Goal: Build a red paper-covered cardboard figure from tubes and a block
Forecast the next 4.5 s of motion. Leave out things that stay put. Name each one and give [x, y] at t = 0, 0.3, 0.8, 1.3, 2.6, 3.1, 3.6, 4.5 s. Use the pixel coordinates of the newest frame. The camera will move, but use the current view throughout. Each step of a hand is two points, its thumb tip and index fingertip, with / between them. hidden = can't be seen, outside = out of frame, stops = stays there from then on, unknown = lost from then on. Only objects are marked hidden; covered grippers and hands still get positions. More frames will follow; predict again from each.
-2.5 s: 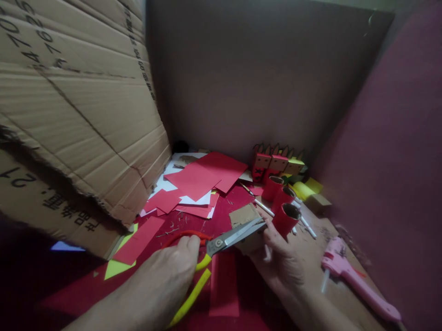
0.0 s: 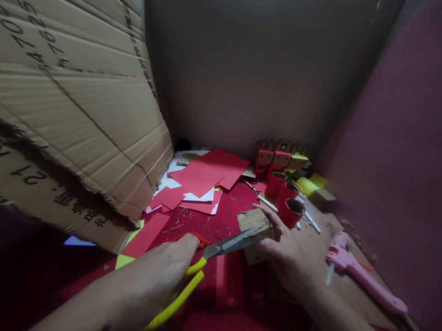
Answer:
scissors with red and yellow handles: [207, 253] [208, 251] [208, 250] [207, 251] [199, 232] [193, 224] [213, 242] [211, 243]
left hand: [200, 267]/[193, 270] [199, 266]/[192, 266] [201, 266]/[194, 268] [196, 264]/[189, 267] [193, 247]/[187, 250] [187, 234]/[180, 241] [203, 259]/[197, 259] [201, 255]/[196, 256]

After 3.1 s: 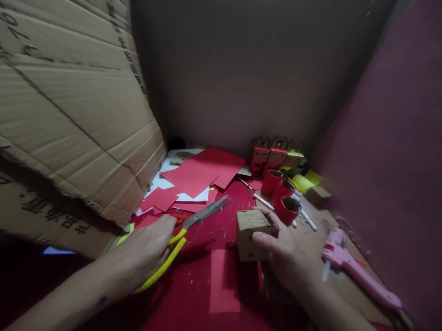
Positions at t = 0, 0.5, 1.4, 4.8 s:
scissors with red and yellow handles: [185, 226] [207, 245] [205, 245] [186, 218]
left hand: [179, 237]/[171, 244] [196, 264]/[190, 263] [194, 259]/[189, 260] [178, 229]/[172, 230]
right hand: [256, 234]/[255, 210] [250, 239]/[254, 206] [248, 241]/[250, 205] [254, 234]/[258, 210]

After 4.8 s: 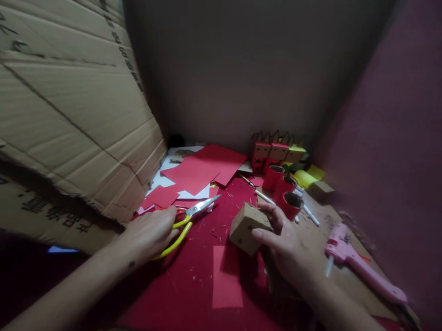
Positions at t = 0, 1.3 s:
small brown cardboard block: [249, 229] [242, 222]
left hand: [179, 226]/[173, 227] [237, 242]/[237, 207]
right hand: [255, 231]/[259, 206] [246, 228]/[249, 202]

